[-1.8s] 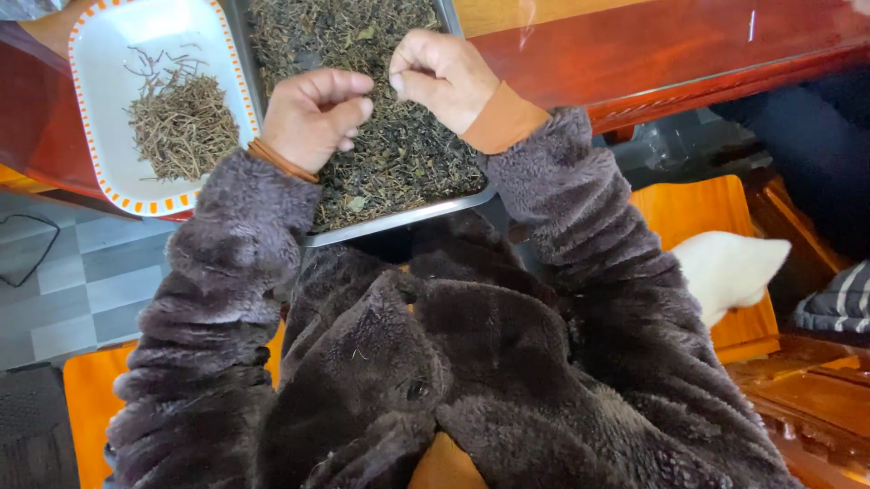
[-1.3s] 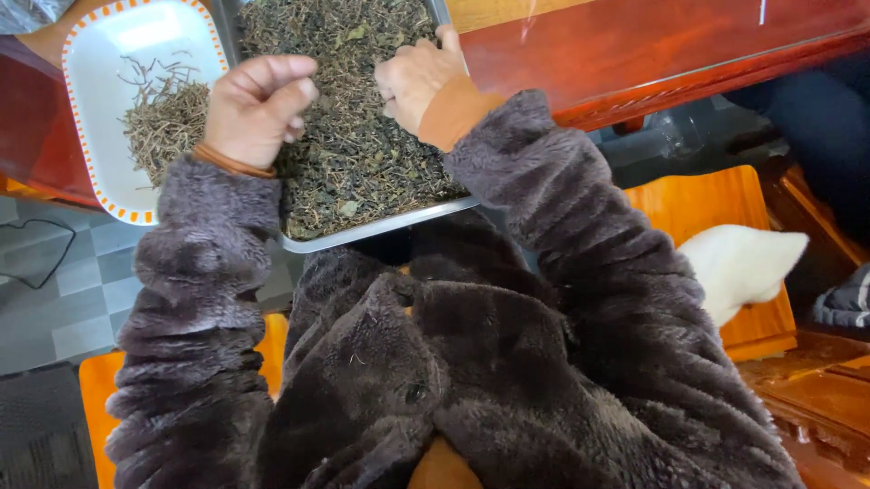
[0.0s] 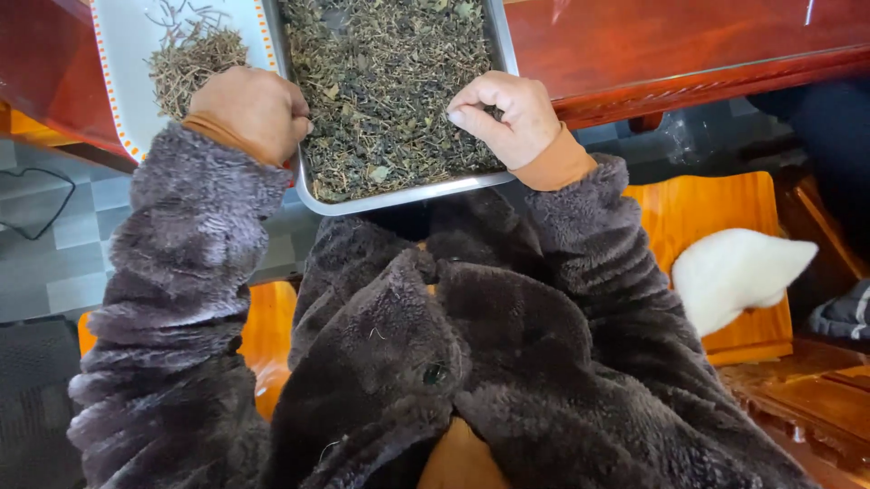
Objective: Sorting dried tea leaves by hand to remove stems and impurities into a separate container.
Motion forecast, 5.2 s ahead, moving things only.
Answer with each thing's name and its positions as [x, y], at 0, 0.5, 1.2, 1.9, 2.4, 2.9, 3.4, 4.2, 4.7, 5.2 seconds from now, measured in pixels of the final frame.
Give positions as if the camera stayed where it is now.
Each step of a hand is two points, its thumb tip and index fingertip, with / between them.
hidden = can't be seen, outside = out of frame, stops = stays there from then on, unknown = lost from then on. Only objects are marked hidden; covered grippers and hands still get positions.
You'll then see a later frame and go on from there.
small bunch of tea stems: hidden hidden hidden hidden hidden [354, 25] outside hidden hidden hidden
left hand: [311, 122]/[303, 122] [342, 81]/[328, 92] outside outside/[350, 8] [351, 12]/[346, 19] [357, 29]/[350, 29] [316, 4]/[323, 27] [422, 83]/[421, 81] [400, 79]/[388, 87] [347, 75]/[337, 87]
right hand: [453, 111]/[450, 114] [455, 113]/[452, 118] [471, 119]/[468, 124] [477, 123]/[476, 128] [477, 124]/[476, 129] [475, 125]/[476, 132] [473, 121]/[471, 126] [475, 126]/[474, 132] [471, 57]/[474, 69] [410, 82]/[409, 75]

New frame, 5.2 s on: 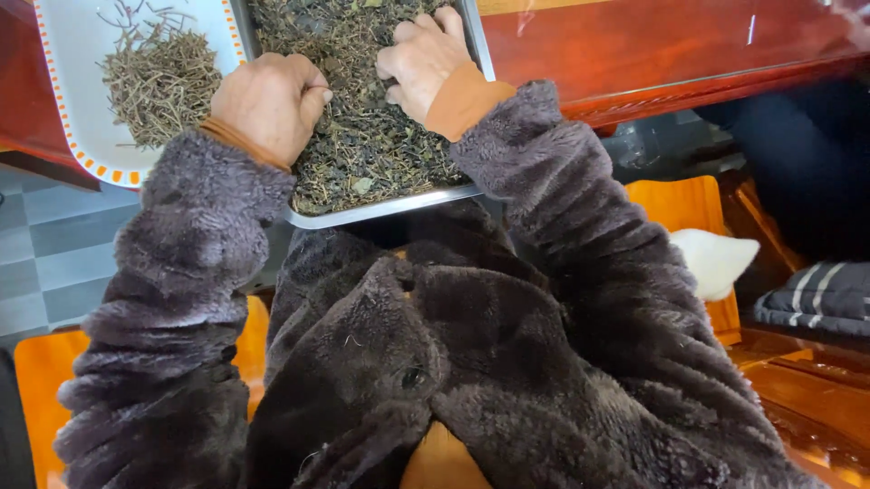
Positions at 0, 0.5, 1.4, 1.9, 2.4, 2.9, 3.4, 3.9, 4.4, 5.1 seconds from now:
left hand: [327, 85]/[317, 97] [336, 103]/[326, 112] [333, 111]/[326, 119] [331, 107]/[325, 117] [311, 83]/[306, 91] [375, 142]/[362, 152] [108, 36]/[69, 30] [148, 174]/[150, 158] [215, 178]/[188, 142] [225, 222]/[184, 186]
right hand: [389, 92]/[388, 85] [423, 45]/[419, 47] [403, 56]/[410, 70] [370, 70]/[386, 71] [400, 35]/[398, 47] [410, 67]/[427, 75] unknown

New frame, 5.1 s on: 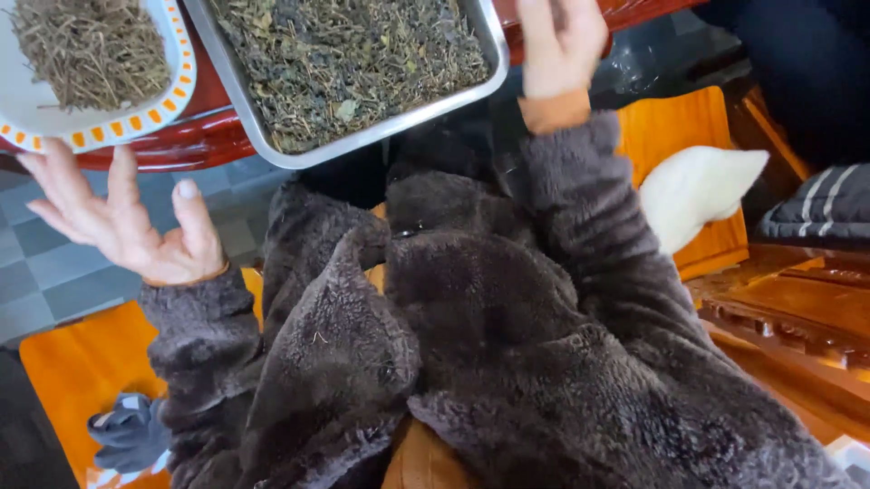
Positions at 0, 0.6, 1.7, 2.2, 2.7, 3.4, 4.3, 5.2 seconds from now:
left hand: [184, 181]/[129, 143] [185, 179]/[164, 154] [267, 211]/[266, 202] [264, 211]/[270, 205] [224, 132]/[226, 122] [218, 1]/[228, 1] outside outside

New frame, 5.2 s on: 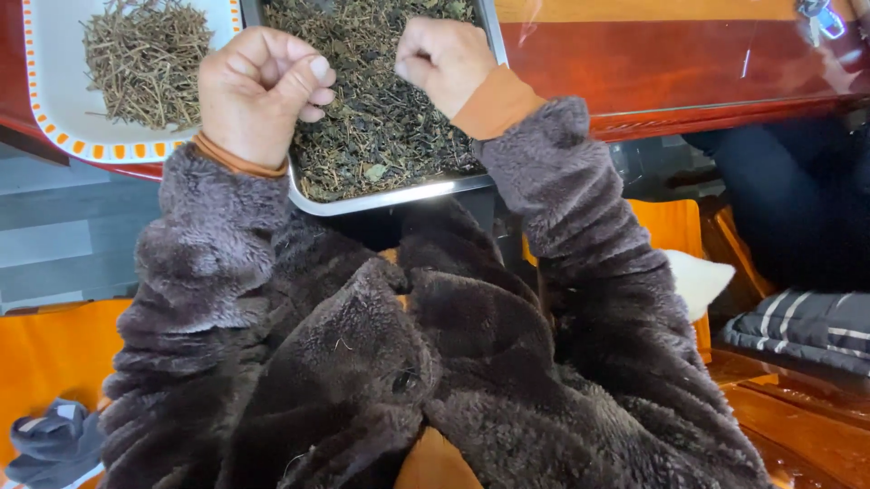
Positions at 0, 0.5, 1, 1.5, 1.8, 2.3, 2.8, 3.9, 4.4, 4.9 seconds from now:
left hand: [325, 55]/[320, 62] [319, 42]/[339, 35] [362, 76]/[348, 67] [379, 76]/[374, 85] [371, 56]/[364, 70] [374, 104]/[366, 98] [359, 33]/[359, 42] [374, 99]/[373, 99] [396, 26]/[385, 38] [315, 28]/[320, 7]
right hand: [403, 60]/[405, 70] [396, 90]/[401, 95] [427, 89]/[438, 93] [448, 82]/[439, 78] [438, 106]/[439, 104] [445, 108]/[446, 107] [446, 103]/[461, 108] [464, 103]/[477, 104] [464, 38]/[472, 47] [453, 8]/[450, 32]

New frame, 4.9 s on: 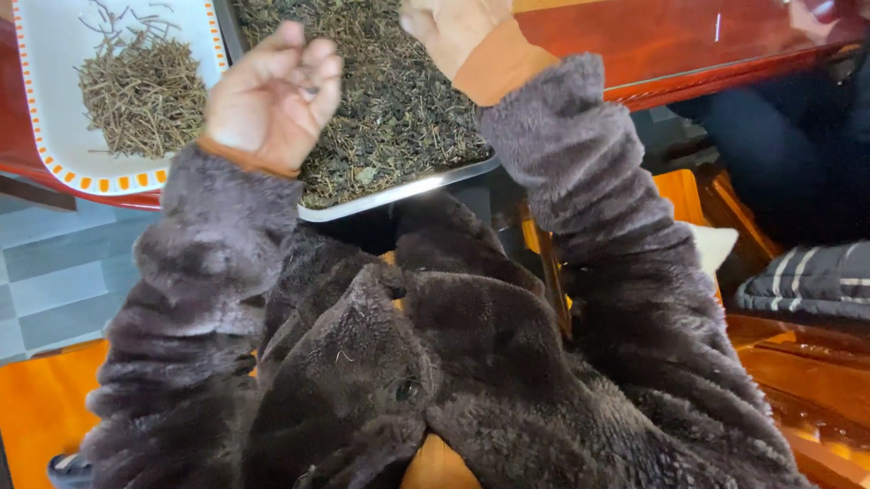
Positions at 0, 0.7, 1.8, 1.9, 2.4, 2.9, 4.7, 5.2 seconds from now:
small bunch of tea stems: [307, 91] [284, 139] [295, 129] [293, 128] [294, 127] [292, 130] hidden hidden
left hand: [299, 55]/[302, 35] [265, 119]/[262, 92] [277, 102]/[271, 77] stops
right hand: [426, 20]/[426, 43] [414, 61]/[407, 63] [398, 65]/[409, 71] [367, 81]/[372, 65] [407, 57]/[403, 62] [386, 62]/[389, 59] unknown

